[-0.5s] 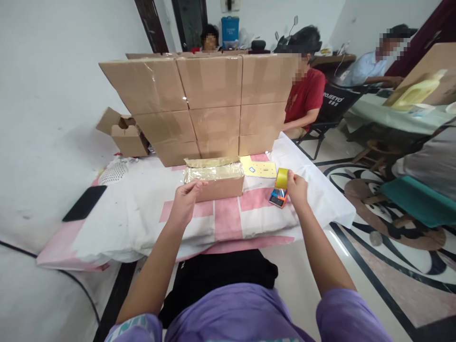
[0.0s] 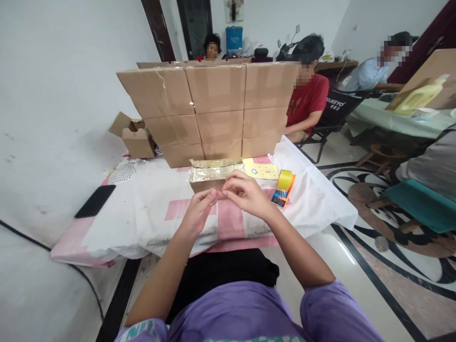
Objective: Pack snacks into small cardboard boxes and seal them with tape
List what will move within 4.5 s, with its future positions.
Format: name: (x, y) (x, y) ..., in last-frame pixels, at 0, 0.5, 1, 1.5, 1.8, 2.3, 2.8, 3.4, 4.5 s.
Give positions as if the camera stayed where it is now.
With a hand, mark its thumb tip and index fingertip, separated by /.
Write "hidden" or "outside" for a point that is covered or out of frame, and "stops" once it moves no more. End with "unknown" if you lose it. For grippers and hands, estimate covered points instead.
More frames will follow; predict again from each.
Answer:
small taped cardboard box: (216, 178) (216, 178) (220, 178) (219, 179) (219, 174) (221, 179) (313, 142) (293, 144) (293, 144)
small cardboard box with torn flaps: (135, 139) (135, 139) (135, 139) (135, 139) (135, 139) (135, 139) (135, 139) (135, 139) (167, 190)
left hand: (217, 189)/(221, 195) (223, 162)/(224, 168) (224, 156)/(221, 164) (220, 159)/(214, 162) (225, 183)/(230, 174) (219, 184)/(226, 178) (194, 203)/(195, 201) (154, 155)/(150, 151) (127, 193)/(129, 187)
right hand: (223, 191)/(222, 194) (227, 173)/(229, 181) (232, 165)/(230, 173) (229, 170)/(230, 168) (229, 174)/(236, 157) (239, 191)/(243, 165) (309, 154)/(333, 144) (300, 182)/(311, 179) (283, 194)/(285, 185)

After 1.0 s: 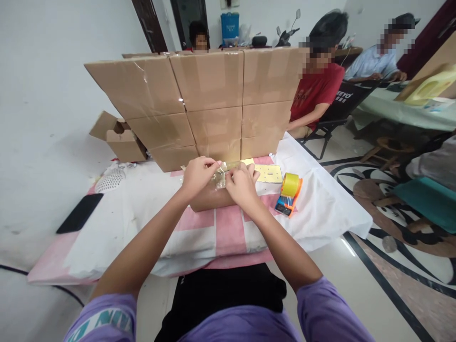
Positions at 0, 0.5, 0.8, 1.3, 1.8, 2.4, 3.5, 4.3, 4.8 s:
small taped cardboard box: (217, 187) (216, 187) (215, 183) (218, 189) (322, 142) (298, 144) (298, 144) hidden hidden
small cardboard box with torn flaps: (123, 141) (123, 141) (123, 141) (123, 141) (123, 141) (123, 141) (156, 204) hidden hidden
red snack bag: hidden hidden hidden hidden hidden hidden (123, 151) (123, 151) (105, 157)
left hand: (220, 163)/(218, 172) (217, 166)/(210, 168) (222, 194)/(228, 184) (215, 196)/(223, 189) (189, 215)/(190, 213) (143, 160)/(139, 157) (103, 214)/(106, 207) (149, 187)/(146, 186) unknown
right hand: (229, 173)/(228, 182) (226, 178)/(228, 176) (226, 183)/(234, 162) (239, 203)/(243, 172) (318, 157)/(347, 145) (307, 188)/(319, 182) (290, 207)/(292, 196) unknown

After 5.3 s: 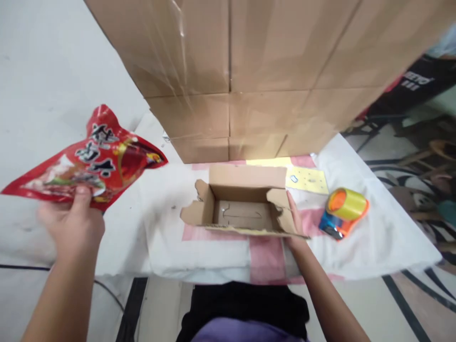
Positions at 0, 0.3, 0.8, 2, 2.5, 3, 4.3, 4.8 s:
orange and blue tape dispenser: (343, 213) (343, 213) (343, 213) (343, 213) (343, 213) (343, 213) (352, 259) outside
small cardboard box with torn flaps: hidden (242, 217) (246, 221) (257, 233) (257, 233) (263, 241) (268, 246) (268, 246)
red snack bag: (93, 163) (218, 199) (249, 221) (260, 224) (260, 224) hidden hidden hidden
left hand: (95, 176)/(70, 165) (194, 205)/(186, 189) (245, 225)/(241, 202) (210, 200)/(199, 186) (229, 209)/(214, 172) (239, 208)/(231, 181) (361, 318)/(344, 314) (298, 299)/(284, 288)

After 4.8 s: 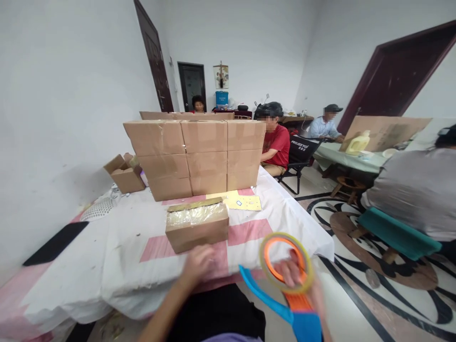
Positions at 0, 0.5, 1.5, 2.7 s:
orange and blue tape dispenser: (286, 283) (261, 221) (260, 217) (260, 217)
small cardboard box with torn flaps: (197, 224) (197, 224) (200, 222) (274, 172)
left hand: (218, 259)/(216, 265) (190, 234)/(191, 222) (196, 230)/(193, 213) (192, 246)/(193, 237)
right hand: (298, 255)/(290, 267) (271, 206)/(264, 214) (208, 200)/(209, 203) (272, 176)/(285, 169)

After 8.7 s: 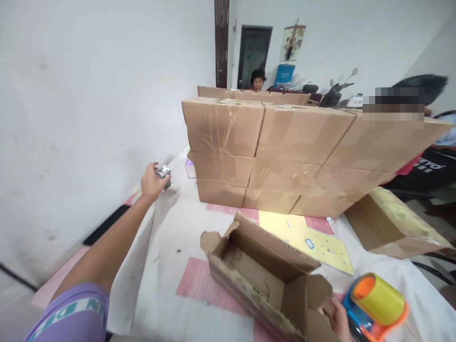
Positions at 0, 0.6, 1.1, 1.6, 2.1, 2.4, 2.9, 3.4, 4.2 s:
orange and blue tape dispenser: (374, 309) (374, 309) (374, 309) (374, 309) (374, 309) (374, 309) (374, 309) (374, 309) (380, 335)
small cardboard box with tabbed flaps: (265, 280) (260, 283) outside outside outside (275, 334) (278, 334) outside (272, 327)
green and white drink carton: (163, 175) (181, 259) (261, 319) (244, 314) (244, 303) (269, 341) hidden hidden hidden
left hand: (169, 176)/(159, 166) (164, 226)/(169, 200) (260, 327)/(224, 243) outside outside (209, 335)/(176, 304) (228, 304)/(212, 263) (224, 297)/(232, 269) (278, 336)/(267, 282)
right hand: (318, 304)/(321, 295) outside (255, 295)/(259, 258) (269, 319)/(259, 300) (266, 312)/(254, 297) (316, 313)/(316, 304) (342, 329)/(322, 299) (339, 309)/(316, 285) (378, 321)/(369, 316)

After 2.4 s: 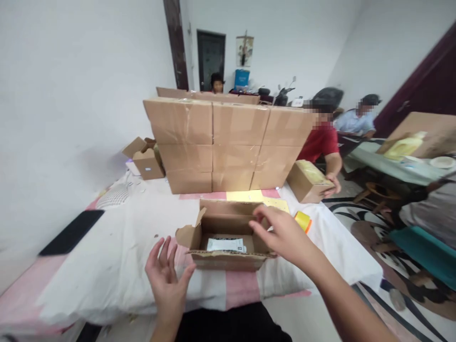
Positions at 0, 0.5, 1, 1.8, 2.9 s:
orange and blue tape dispenser: (302, 223) (302, 223) (302, 223) (298, 239) (328, 272)
small cardboard box with tabbed flaps: (228, 237) (232, 243) (235, 249) (232, 246) (247, 271)
left hand: (188, 260)/(160, 244) (201, 242)/(187, 224) (198, 240)/(201, 217) (238, 254)/(230, 228) (321, 328)/outside
right hand: (250, 221)/(253, 221) (269, 231)/(260, 221) (268, 223)/(258, 217) (297, 232)/(295, 234) (352, 274)/(319, 273)

